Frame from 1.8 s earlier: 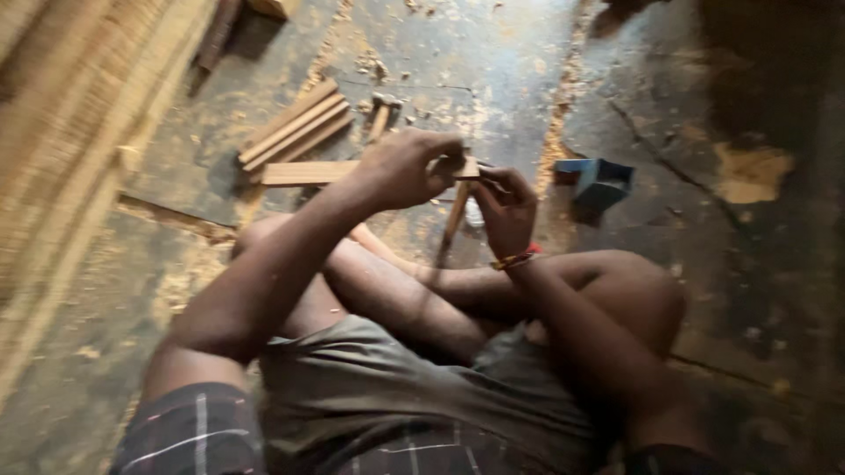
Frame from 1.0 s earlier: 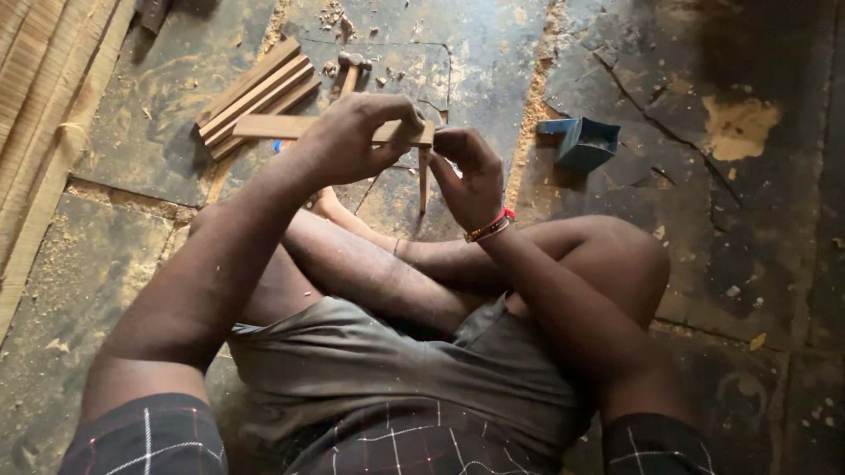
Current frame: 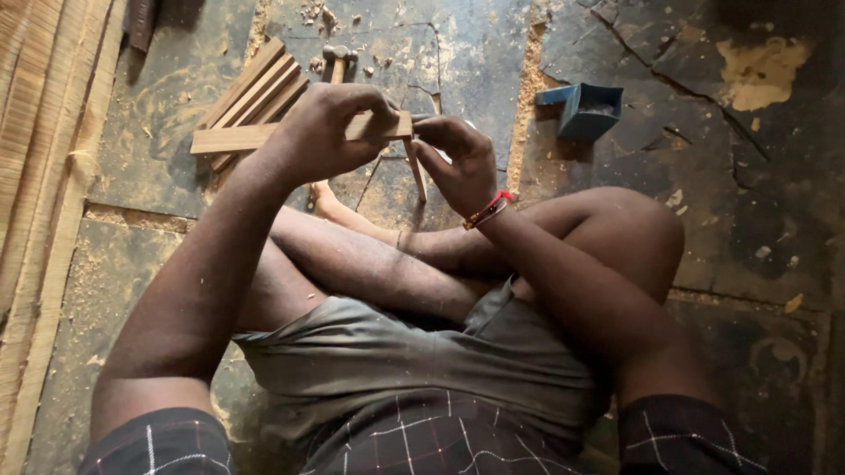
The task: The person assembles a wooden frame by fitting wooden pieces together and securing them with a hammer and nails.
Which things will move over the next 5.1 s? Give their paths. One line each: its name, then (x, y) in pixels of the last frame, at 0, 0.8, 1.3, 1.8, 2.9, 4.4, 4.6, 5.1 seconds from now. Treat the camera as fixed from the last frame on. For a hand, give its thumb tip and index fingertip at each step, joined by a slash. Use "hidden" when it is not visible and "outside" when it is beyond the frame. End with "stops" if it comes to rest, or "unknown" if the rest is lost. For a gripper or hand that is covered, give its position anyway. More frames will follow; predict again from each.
flat wooden strip: (301, 133) (300, 139) (294, 131) (300, 139) (304, 138) (391, 153) (393, 148) (417, 140)
flat wooden strip: (416, 168) (386, 180) (380, 180) (403, 178) (413, 170) (333, 176) (340, 171) (361, 174)
wooden-handled hammer: (337, 73) (337, 73) (337, 73) (337, 73) (337, 73) (347, 92) (353, 89) (416, 79)
left hand: (383, 135)/(386, 121) (382, 131)/(389, 120) (416, 144)/(398, 121) (414, 147)/(410, 122) (419, 134)/(407, 126) (356, 149)/(343, 117) (360, 137)/(334, 104) (420, 163)/(407, 121)
right hand: (415, 145)/(415, 127) (422, 146)/(410, 124) (423, 149)/(422, 128) (429, 153)/(443, 131) (428, 147)/(444, 135) (429, 150)/(417, 136) (428, 142)/(422, 128) (439, 133)/(431, 117)

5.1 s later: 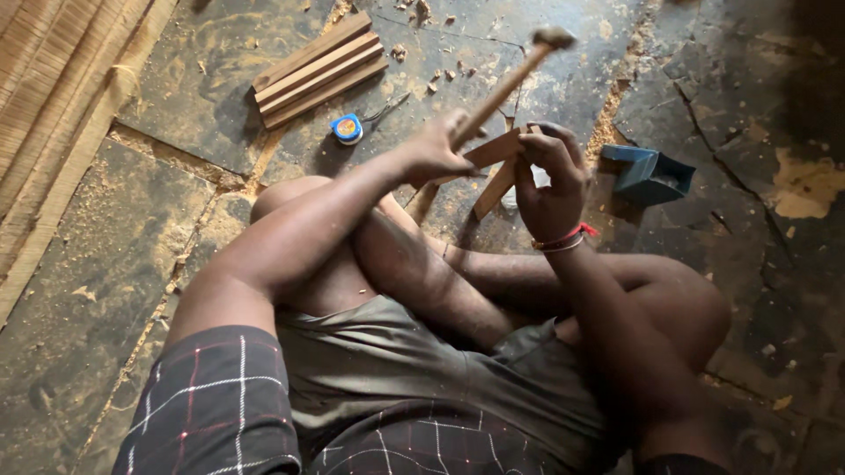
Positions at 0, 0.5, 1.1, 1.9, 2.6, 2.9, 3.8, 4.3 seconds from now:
flat wooden strip: (486, 153) (405, 111) (400, 117) (416, 154) (403, 103) (398, 143) (379, 154) (379, 154)
flat wooden strip: (499, 185) (463, 169) (440, 142) (440, 142) (401, 75) (400, 86) stops
wooden-handled hammer: (499, 95) (438, 63) (433, 70) (654, 194) (624, 198) (631, 185) (614, 180) (603, 181)
left hand: (474, 174)/(470, 130) (417, 125)/(405, 87) (410, 126)/(398, 96) (455, 166)/(450, 134) (427, 108)/(423, 91) (432, 126)/(434, 121) (507, 163)/(505, 165) (511, 169)/(510, 173)
right hand: (521, 154)/(522, 138) (526, 119)/(534, 103) (483, 89)/(473, 96) (657, 146)/(644, 146) (654, 150)/(629, 156) (664, 137)/(638, 144) (625, 132)/(616, 138) (606, 137)/(596, 138)

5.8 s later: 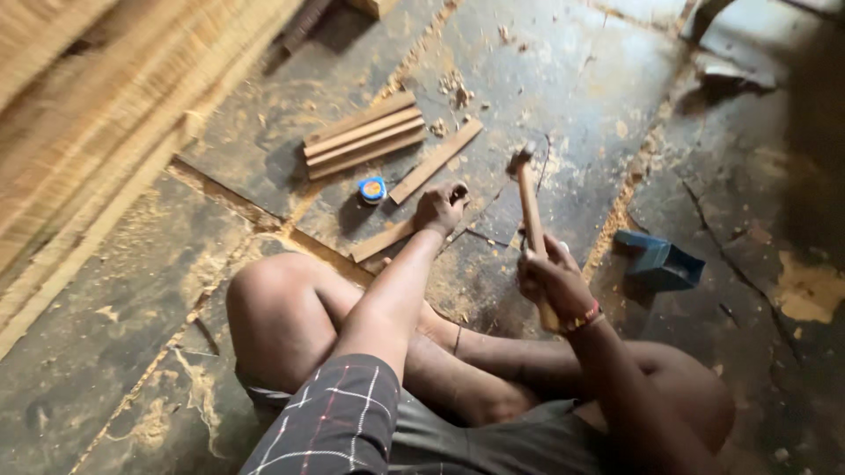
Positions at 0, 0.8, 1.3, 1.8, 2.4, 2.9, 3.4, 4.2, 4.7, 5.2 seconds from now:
wooden-handled hammer: (533, 231) (523, 236) (522, 245) (523, 253) (524, 256) (528, 246) (527, 227) (521, 225) (520, 229) (518, 234)
left hand: (467, 192)/(467, 185) (472, 199)/(473, 195) (471, 203)/(474, 198) (472, 204)/(473, 199) (473, 204)/(474, 202) (475, 206)/(473, 197) (475, 204)/(468, 189) stops
right hand: (527, 257)/(520, 235) (511, 266)/(505, 257) (508, 274)/(503, 266) (508, 282)/(508, 280) (507, 284)/(508, 284) (510, 276)/(512, 275) (519, 270)/(530, 245) (521, 273)/(532, 244) stops

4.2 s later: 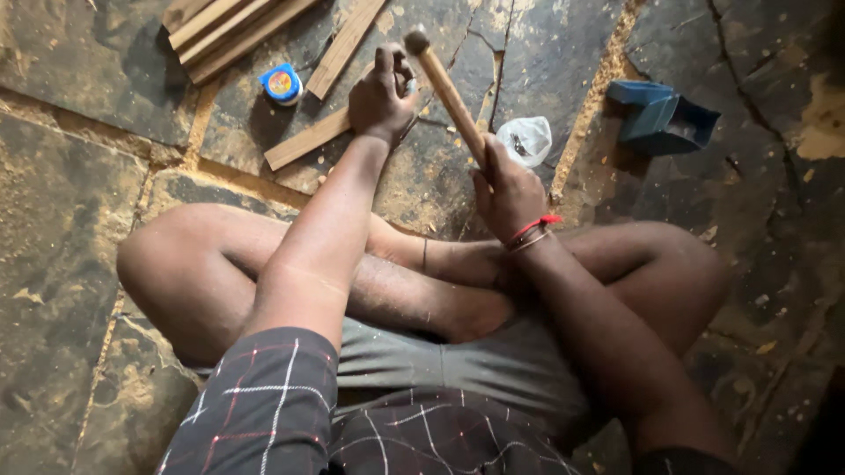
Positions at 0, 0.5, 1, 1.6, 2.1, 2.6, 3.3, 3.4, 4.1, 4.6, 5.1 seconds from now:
flat wooden strip: (338, 124) (340, 124) (338, 121) (335, 114) (335, 110) (332, 108) (322, 92) (321, 91) (222, 27) (236, 55) (304, 158)
flat wooden strip: (349, 38) (349, 38) (349, 38) (349, 38) (349, 38) (349, 38) (349, 38) (349, 38) (339, 8) (368, 54) (454, 257)
wooden-handled hammer: (465, 123) (465, 127) (463, 132) (463, 116) (468, 118) (457, 120) (483, 121) (477, 138) (489, 188) stops
left hand: (414, 80)/(398, 58) (417, 76)/(401, 54) (416, 78)/(399, 51) (413, 75)/(401, 49) (400, 73)/(399, 37) (395, 68)/(392, 33) (396, 81)/(381, 45) (390, 70)/(376, 36) (258, 11)/outside (273, 32)/(270, 2) (413, 160)/(431, 106)
right hand: (474, 173)/(485, 135) (472, 171)/(482, 136) (473, 174)/(482, 137) (475, 165)/(485, 130) (475, 166)/(484, 128) (468, 168)/(477, 137) (476, 148)/(477, 151) (463, 156)/(466, 163) outside (405, 48)/(411, 4) (439, 140)/(437, 92)

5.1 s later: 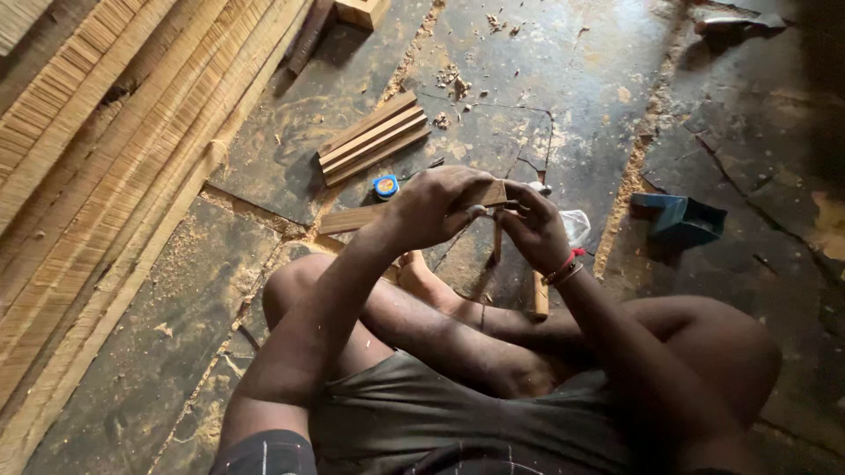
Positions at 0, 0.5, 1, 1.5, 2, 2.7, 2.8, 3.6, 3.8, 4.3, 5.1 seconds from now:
flat wooden strip: (412, 208) (430, 208) (428, 200) (432, 209) (436, 209) (427, 211) (429, 209) (439, 213) (439, 211) (430, 204) (422, 203)
flat wooden strip: (498, 231) (535, 244) (544, 240) (547, 236) (551, 239) (544, 245) (545, 244) (556, 244) (554, 243) (547, 240) (540, 235)
left hand: (478, 212)/(489, 177) (497, 215)/(507, 189) (497, 211)/(501, 194) (492, 215)/(500, 190) (494, 217)/(502, 193) (488, 214)/(495, 193) (489, 215)/(496, 193) (493, 220)/(503, 197) (494, 219)/(507, 195) (490, 214)/(499, 192) (487, 212)/(489, 196)
right hand: (499, 217)/(497, 186) (503, 225)/(509, 194) (499, 224)/(501, 194) (501, 220)/(504, 194) (500, 223)/(501, 196) (498, 221)/(501, 197) (501, 220)/(502, 197) (503, 223)/(516, 206) (500, 224)/(512, 192) stops

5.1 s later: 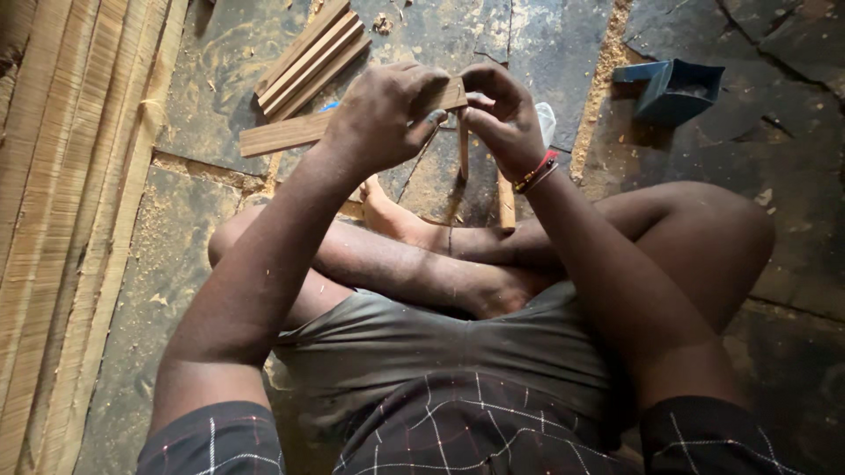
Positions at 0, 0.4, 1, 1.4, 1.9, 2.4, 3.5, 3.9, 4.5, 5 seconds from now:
wooden-handled hammer: (504, 172) (504, 172) (504, 172) (504, 172) (507, 143) (591, 44) (551, 108) (554, 131) (627, 52) (641, 54)
right hand: (463, 113)/(460, 83) (459, 107)/(461, 75) (460, 102)/(462, 85) (468, 92)/(466, 96) (500, 172)/(506, 161) (638, 161)/(646, 83) (629, 198)/(604, 117) (618, 207)/(588, 133) (676, 184)/(678, 118) (647, 206)/(667, 139)

